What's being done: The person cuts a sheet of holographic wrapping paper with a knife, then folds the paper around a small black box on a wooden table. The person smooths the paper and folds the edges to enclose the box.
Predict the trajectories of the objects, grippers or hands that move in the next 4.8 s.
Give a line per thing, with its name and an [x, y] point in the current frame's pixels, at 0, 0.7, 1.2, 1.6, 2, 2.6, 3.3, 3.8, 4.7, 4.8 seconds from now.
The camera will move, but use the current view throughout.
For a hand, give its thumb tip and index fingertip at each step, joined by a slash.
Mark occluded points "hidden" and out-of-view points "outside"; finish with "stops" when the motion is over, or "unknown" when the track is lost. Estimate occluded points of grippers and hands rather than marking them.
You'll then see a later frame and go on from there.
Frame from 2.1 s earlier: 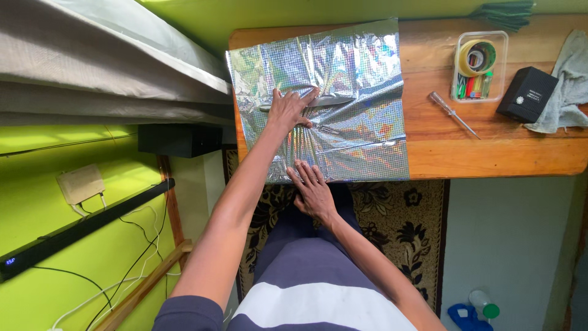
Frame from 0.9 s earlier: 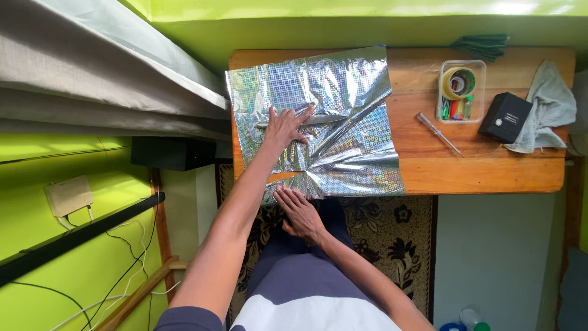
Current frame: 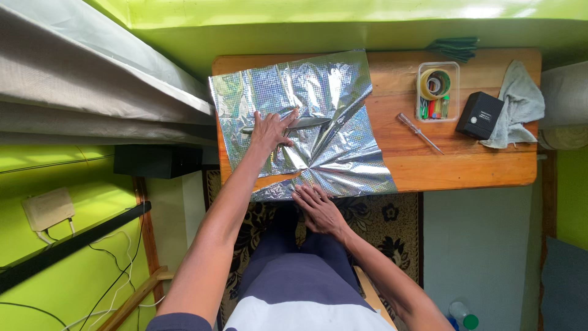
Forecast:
green and silver holographic paper offcut: [331, 183] [337, 184] [344, 183] [346, 179] [352, 178] [368, 178] [403, 173] [419, 180] [461, 117] [457, 116]
steel kitchen knife: [294, 124] [299, 113] [317, 122] [321, 121] [320, 122] [336, 114] [335, 103] [343, 108] [317, 115] [317, 112]
left hand: [294, 149]/[297, 110] [304, 135]/[302, 102] [321, 149]/[316, 109] [320, 149]/[315, 109] [319, 149]/[315, 109] [345, 143]/[330, 102] [345, 134]/[327, 94] [348, 140]/[335, 97] [317, 135]/[303, 113] [318, 133]/[302, 111]
right hand: [308, 217]/[294, 192] [310, 201]/[310, 176] [318, 207]/[313, 179] [328, 213]/[320, 185] [338, 198]/[341, 175] [339, 196]/[344, 173] [372, 204]/[378, 179] [408, 198]/[407, 189] [514, 83]/[542, 58] [512, 98]/[557, 86]

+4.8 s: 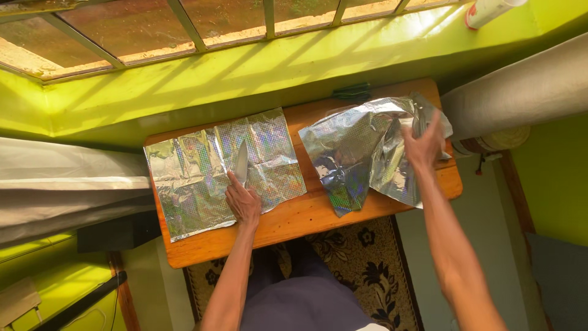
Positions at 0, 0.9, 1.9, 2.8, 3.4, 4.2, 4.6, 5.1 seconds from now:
green and silver holographic paper offcut: [367, 152] [364, 169] [362, 170] [233, 179] [242, 196] [224, 168] [220, 166] [218, 164]
steel kitchen knife: [242, 171] [241, 185] stops
left hand: [248, 189]/[226, 173] [316, 171]/[298, 159] [347, 211]/[353, 202] [200, 188]/[207, 186] [192, 200]/[171, 190] [174, 195]/[163, 170] [157, 198]/[149, 189] [147, 175]/[147, 165]
right hand: [405, 130]/[437, 115] [418, 192]/[420, 197] [400, 189]/[418, 168] [280, 158]/[279, 147] [282, 169]/[286, 154] [291, 150]/[292, 135] [297, 149]/[299, 144] [315, 102]/[316, 101]

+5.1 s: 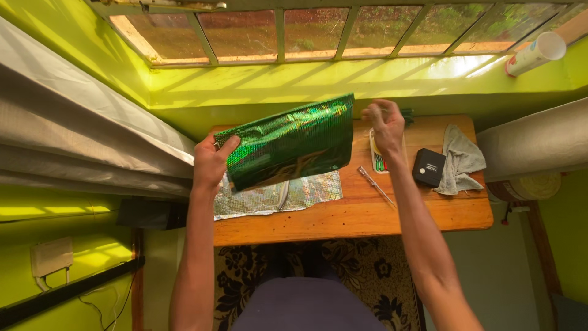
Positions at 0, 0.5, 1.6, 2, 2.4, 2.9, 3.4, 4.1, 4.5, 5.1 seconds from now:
green and silver holographic paper offcut: [289, 143] [314, 172] [314, 184] [314, 183] [313, 181] [310, 175] [310, 170] [310, 201] [315, 196] [326, 200]
left hand: [235, 139]/[234, 133] [265, 190]/[264, 193] [281, 208]/[274, 210] [287, 177]/[281, 177] [282, 176]/[278, 165] [279, 179]/[279, 170] [275, 168]/[275, 166] [284, 209]/[283, 214] [292, 198]/[292, 197] [289, 198]/[297, 201]
right hand: [376, 108]/[374, 108] [353, 189]/[324, 183] [335, 187]/[333, 190] [335, 185]/[334, 191] [346, 175]/[346, 180] [342, 174]/[342, 163] [376, 146]/[372, 153] [320, 203]/[319, 204] [330, 199]/[328, 197] [359, 175]/[343, 174]

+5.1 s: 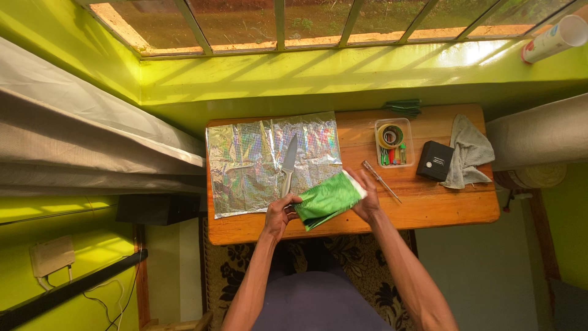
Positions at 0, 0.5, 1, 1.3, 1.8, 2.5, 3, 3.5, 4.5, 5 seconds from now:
green and silver holographic paper offcut: [329, 200] [323, 189] [317, 189] [316, 200] [322, 194] [340, 155] [362, 138] [376, 132] [371, 131] [371, 131]
steel kitchen knife: [288, 167] [288, 167] [288, 167] [288, 167] [288, 167] [288, 167] [288, 167] [288, 167] [291, 161] [308, 171]
clear-handled screwdriver: [381, 181] [381, 181] [381, 181] [381, 181] [381, 181] [381, 181] [381, 181] [381, 181] [386, 173] [398, 183]
left hand: [290, 199]/[299, 201] [307, 205]/[295, 191] [299, 191]/[298, 187] [291, 191]/[296, 190] [309, 193]/[306, 185] [328, 157]/[319, 154] [353, 137]/[344, 134] [373, 134]/[365, 135] [298, 189]/[288, 181] [309, 198]/[304, 195]
right hand: [364, 174]/[346, 172] [325, 193]/[326, 188] [325, 188]/[322, 188] [331, 184]/[328, 190] [333, 188]/[334, 189] [397, 162]/[392, 171] [401, 166]/[399, 169] [399, 164]/[398, 167] [389, 193]/[394, 188] [399, 205]/[400, 203]

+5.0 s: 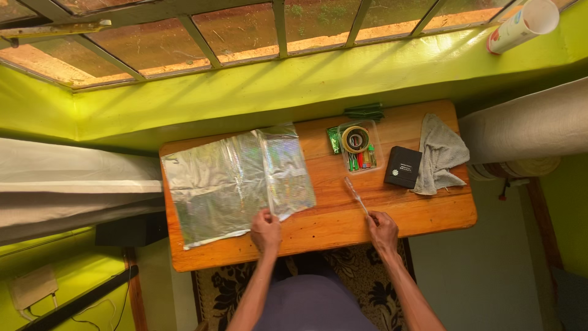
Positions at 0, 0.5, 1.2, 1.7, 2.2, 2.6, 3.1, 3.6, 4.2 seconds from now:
silver and green holographic wrapping sheet: [239, 186] [278, 194] [250, 189] [221, 188] [229, 175] stops
steel kitchen knife: [270, 188] [334, 187] [315, 194] [340, 188] [332, 192] stops
clear-handled screwdriver: [357, 199] [365, 196] [375, 195] stops
small black box: [403, 167] [403, 167] [403, 167] [403, 167] [403, 166] [406, 161] [408, 163] [335, 167] [270, 169]
left hand: [273, 216]/[269, 213] [328, 210]/[310, 209] [262, 211]/[250, 194] [247, 212]/[234, 195] [248, 208]/[236, 191] [260, 202]/[248, 185] [264, 205]/[252, 188] [270, 202]/[256, 188] [266, 203]/[261, 190]
right hand: [368, 217]/[370, 213] [366, 216]/[370, 215] [325, 211]/[333, 205] [348, 204]/[355, 211] [388, 176]/[406, 176] [384, 164]/[423, 163] [394, 173]/[426, 164] [321, 178]/[355, 161] [259, 184]/[285, 162]

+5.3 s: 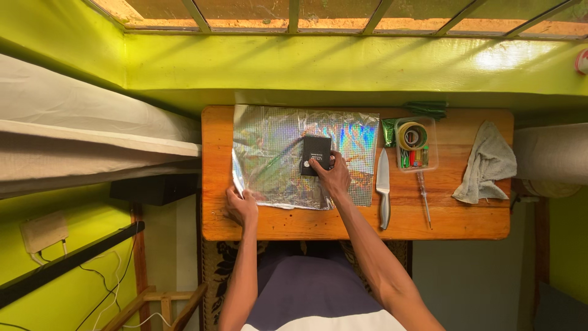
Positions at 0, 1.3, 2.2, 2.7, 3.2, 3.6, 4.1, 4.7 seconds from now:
silver and green holographic wrapping sheet: [299, 158] [347, 164] [301, 174] [304, 169] [304, 169] [307, 168] [307, 167] [297, 176]
small black box: [316, 155] [330, 165] [318, 163] [318, 149] [331, 155] [334, 156] [319, 180] [316, 172]
left hand: [247, 189]/[236, 188] [293, 180]/[282, 167] [231, 171]/[212, 160] [283, 192]/[281, 174] [276, 196]/[276, 176] [275, 196]/[276, 177] [283, 194]/[278, 170] [332, 185]/[302, 170]
right hand: [311, 162]/[330, 154] [342, 174]/[343, 170] [322, 186]/[330, 150] [328, 169]/[324, 134] [340, 175]/[337, 139] [346, 177]/[338, 140] [341, 188]/[318, 164] [340, 196]/[349, 162]

